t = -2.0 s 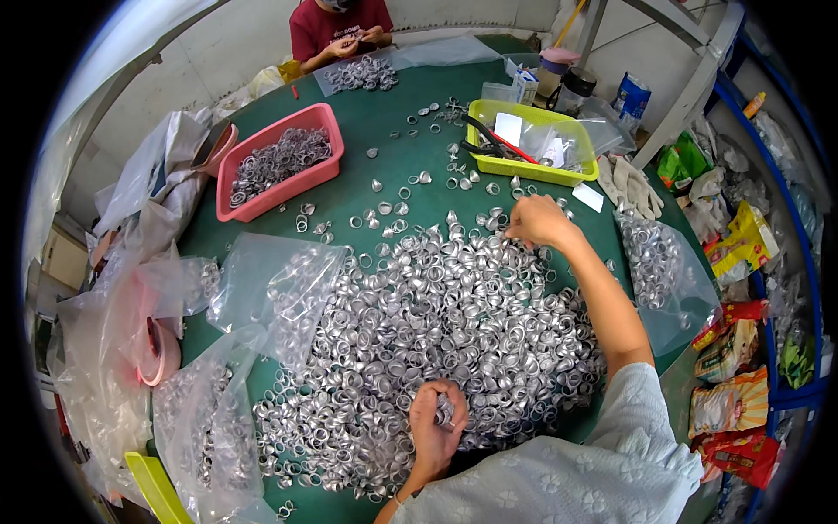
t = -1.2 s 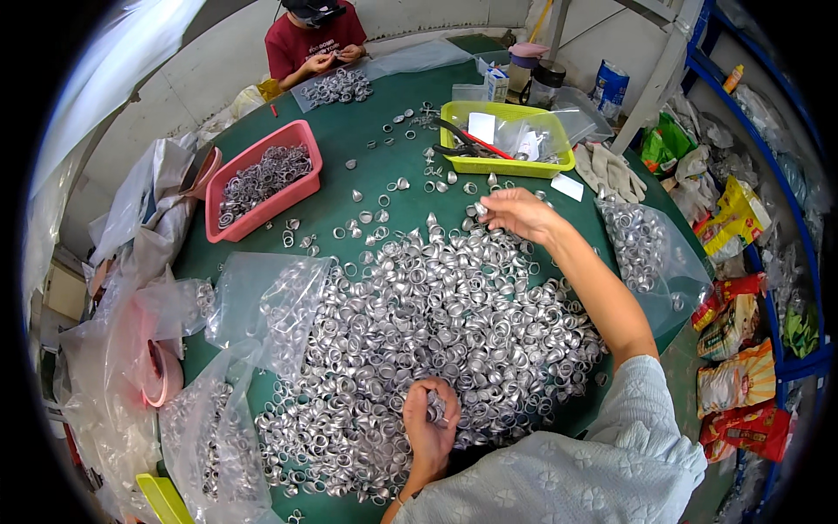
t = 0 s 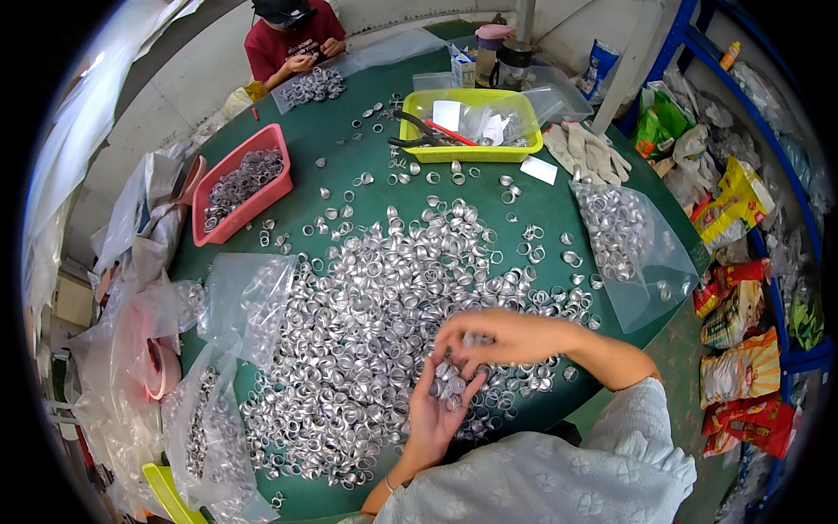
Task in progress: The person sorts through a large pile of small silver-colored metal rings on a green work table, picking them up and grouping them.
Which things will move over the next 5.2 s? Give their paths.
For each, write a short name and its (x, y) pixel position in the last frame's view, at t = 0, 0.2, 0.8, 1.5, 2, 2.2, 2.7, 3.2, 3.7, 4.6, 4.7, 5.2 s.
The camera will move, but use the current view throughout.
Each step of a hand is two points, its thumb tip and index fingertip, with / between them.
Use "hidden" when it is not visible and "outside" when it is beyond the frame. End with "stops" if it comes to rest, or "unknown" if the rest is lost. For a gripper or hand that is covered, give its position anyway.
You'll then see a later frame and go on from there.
handful of silver rings: (449, 384) (450, 380) (463, 388) (470, 392) (478, 399) (471, 391) (477, 397) (473, 387) (478, 389) (493, 398) stops
silver ring: hidden hidden hidden (489, 236) (482, 245) (475, 331) hidden hidden hidden hidden hidden hidden
silver ring: hidden hidden hidden hidden hidden hidden (460, 246) (475, 317) hidden hidden hidden hidden
left hand: (425, 358)/(449, 340) (427, 362)/(440, 349) (451, 371)/(460, 365) (460, 369)/(464, 352) (469, 381)/(475, 363) (462, 371)/(470, 348) (479, 384)/(487, 362) (452, 363)/(479, 349) (463, 379)/(475, 355) (490, 389)/(493, 366) (491, 389)/(493, 366) (492, 393)/(498, 371)
right hand: (464, 339)/(448, 329) (469, 285)/(459, 274) (500, 257)/(500, 247) (480, 289)/(477, 282) (487, 255)/(489, 252) (488, 329)/(486, 325) (475, 252)/(466, 246) (486, 331)/(475, 323) (531, 325)/(526, 319) (535, 289)/(529, 286) (538, 299)/(528, 296) (564, 276)/(565, 268)

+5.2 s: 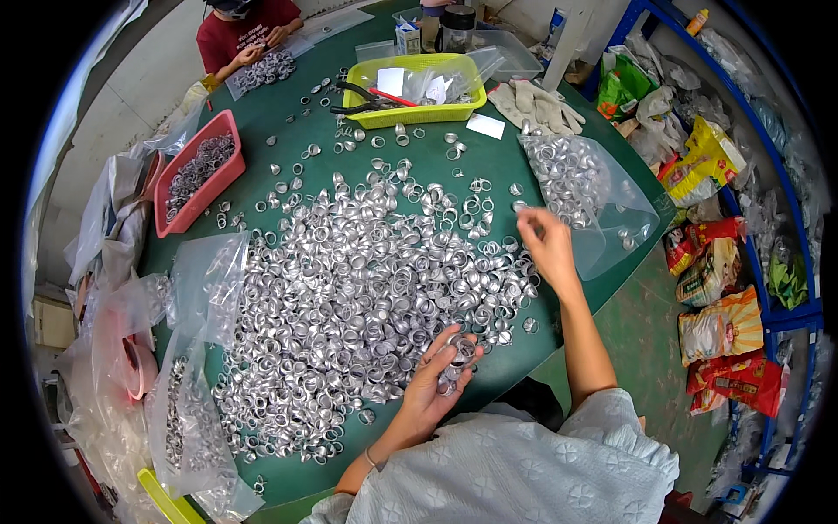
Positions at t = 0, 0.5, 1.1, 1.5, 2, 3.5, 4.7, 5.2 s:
handful of silver rings: (456, 359) (450, 363) (459, 367) (459, 375) (466, 361) (472, 371) (472, 387) (477, 395)
silver ring: (519, 207) (514, 195) (530, 275) (466, 372) hidden hidden hidden hidden
left hand: (448, 349)/(455, 327) (443, 352)/(450, 329) (450, 357)/(457, 333) (445, 338)/(466, 325) (456, 342)/(461, 321) (460, 358)/(465, 334) (467, 373)/(484, 355) (478, 387)/(492, 366)
right hand: (517, 226)/(518, 219) (523, 197)/(521, 187) (535, 272)/(517, 253) (481, 376)/(468, 369) (515, 199)/(519, 184) (507, 251)/(505, 243) (469, 284)/(463, 263) (417, 341)/(392, 307)

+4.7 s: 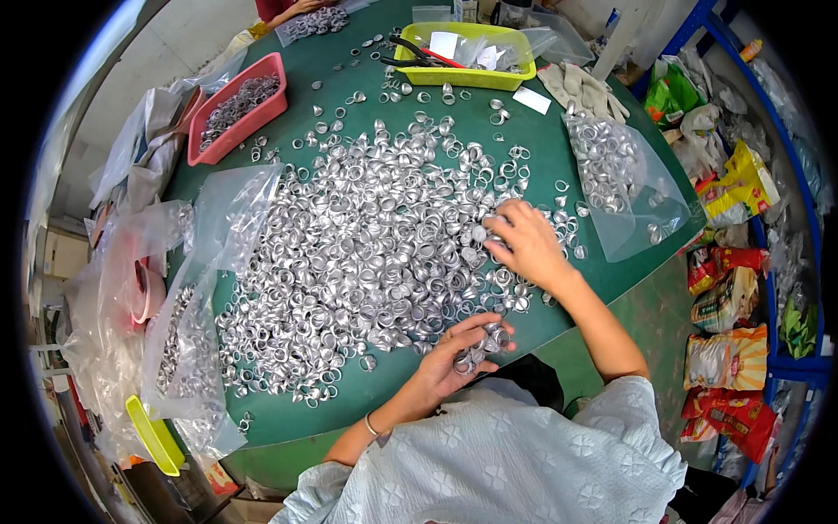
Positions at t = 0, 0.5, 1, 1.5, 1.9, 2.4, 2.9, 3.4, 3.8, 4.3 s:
handful of silver rings: (481, 347) (485, 357) (474, 358) (479, 360) (473, 362) stops
silver ring: hidden hidden hidden hidden (511, 211) (530, 217) (507, 275) (506, 292) (523, 230) hidden
left hand: (478, 331)/(498, 317) (487, 347)/(504, 330) (478, 348)/(493, 331) (483, 351)/(497, 333) (476, 352)/(491, 332) stops
right hand: (493, 244)/(491, 223) (433, 292)/(414, 254) (471, 217)/(471, 190) (451, 246)/(441, 227) (507, 226)/(506, 203) (535, 217)/(525, 206) (516, 275)/(507, 260) (517, 291)/(506, 276) (520, 238)/(518, 221) (504, 229)/(501, 215)

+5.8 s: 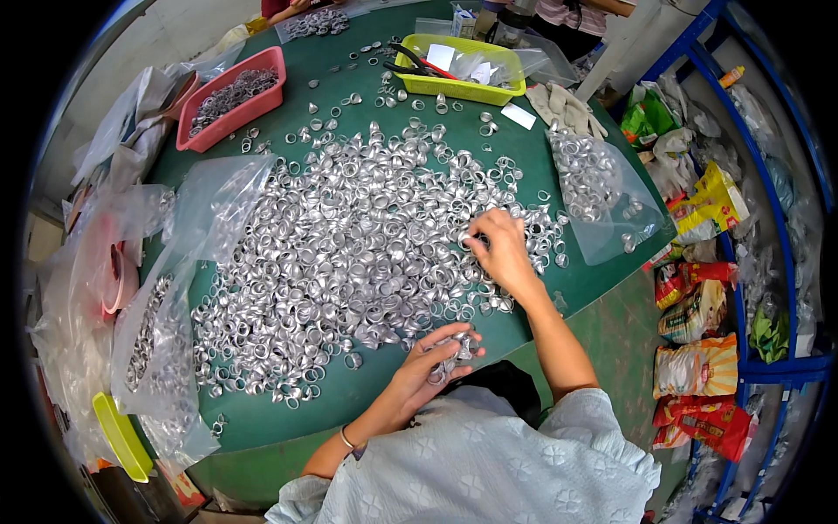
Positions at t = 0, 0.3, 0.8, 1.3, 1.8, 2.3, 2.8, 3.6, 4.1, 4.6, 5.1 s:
handful of silver rings: (452, 356) (455, 357) (452, 360) (447, 361) (445, 360) (447, 363) (451, 366) (449, 365) (446, 363) (446, 366) (418, 340)
silver ring: hidden hidden hidden hidden hidden (452, 262) (503, 240) (488, 245) (475, 260) (461, 277) (445, 295)
silver ring: hidden hidden hidden hidden hidden hidden hidden hidden (464, 275) (486, 237) (440, 324)
left hand: (457, 344)/(469, 327) (458, 346)/(470, 328) (454, 348)/(467, 330) (450, 350)/(463, 332) (449, 349)/(462, 331) (451, 352)/(463, 334) (453, 353)/(465, 335) (451, 353)/(464, 336) (449, 353)/(461, 334) (448, 353)/(461, 334) (394, 320)/(414, 304)
right hand: (471, 240)/(473, 233) (444, 250)/(447, 234) (468, 235)/(470, 215) (470, 257)/(468, 250) (464, 258)/(464, 256) (457, 267)/(461, 257) (507, 235)/(505, 242) (486, 242)/(473, 238) (473, 283)/(471, 276) (488, 245)/(477, 237) (455, 280)/(439, 289)

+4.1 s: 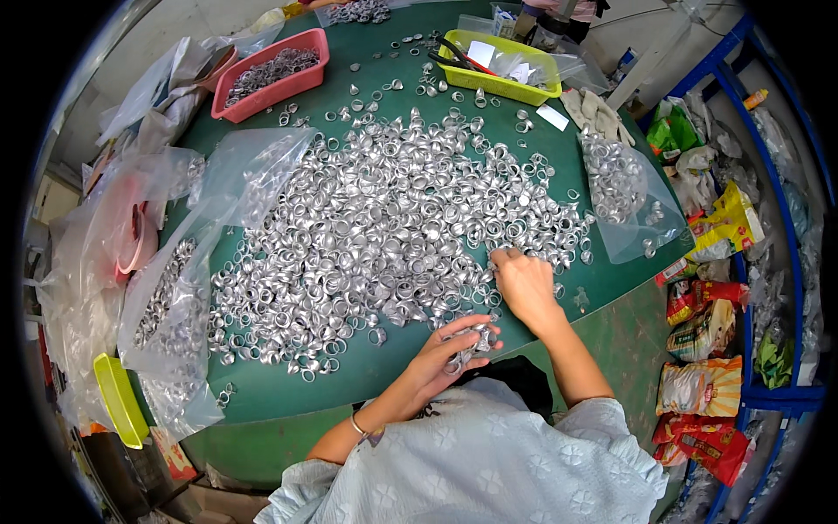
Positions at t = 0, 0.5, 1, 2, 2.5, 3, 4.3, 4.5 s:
handful of silver rings: (471, 346) (471, 349) (446, 321) (376, 287) (180, 278) hidden hidden hidden
silver ring: (509, 247) (495, 261) (479, 277) hidden hidden hidden hidden hidden
silver ring: (494, 263) (520, 226) (472, 305) hidden hidden hidden hidden hidden
left hand: (476, 335)/(488, 320) (476, 336)/(488, 319) (425, 298)/(444, 285) (355, 266)/(362, 258) (157, 294)/(158, 281) (148, 299)/(141, 303) (352, 289)/(345, 287) (346, 306)/(340, 299)
right hand: (502, 272)/(501, 264) (522, 235)/(511, 226) (490, 263)/(474, 270) (386, 313)/(377, 305) (456, 276)/(449, 282) (468, 279)/(462, 274) (449, 290)/(422, 257) (452, 283)/(430, 251)

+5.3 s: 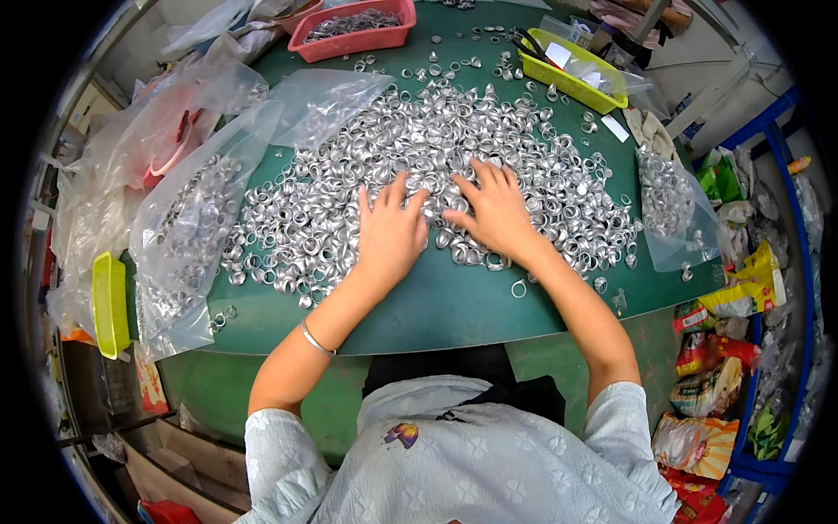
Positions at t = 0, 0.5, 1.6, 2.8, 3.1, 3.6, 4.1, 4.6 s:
large pile of silver rings: (439, 183) (435, 183) (416, 189) (405, 194) (400, 190) (394, 191) (396, 192) (404, 188)
left hand: (421, 220)/(426, 188) (415, 249)/(437, 218) (365, 276)/(372, 266) (390, 294)/(390, 274) (393, 286)/(395, 252) (371, 309)/(379, 281) (351, 312)/(364, 293) (389, 313)/(397, 294)
right hand: (451, 210)/(462, 177) (464, 289)/(459, 266) (432, 286)/(424, 237) (435, 327)/(416, 298) (409, 285)/(407, 237) (421, 264)/(420, 224) (455, 312)/(440, 273) (431, 288)/(434, 278)

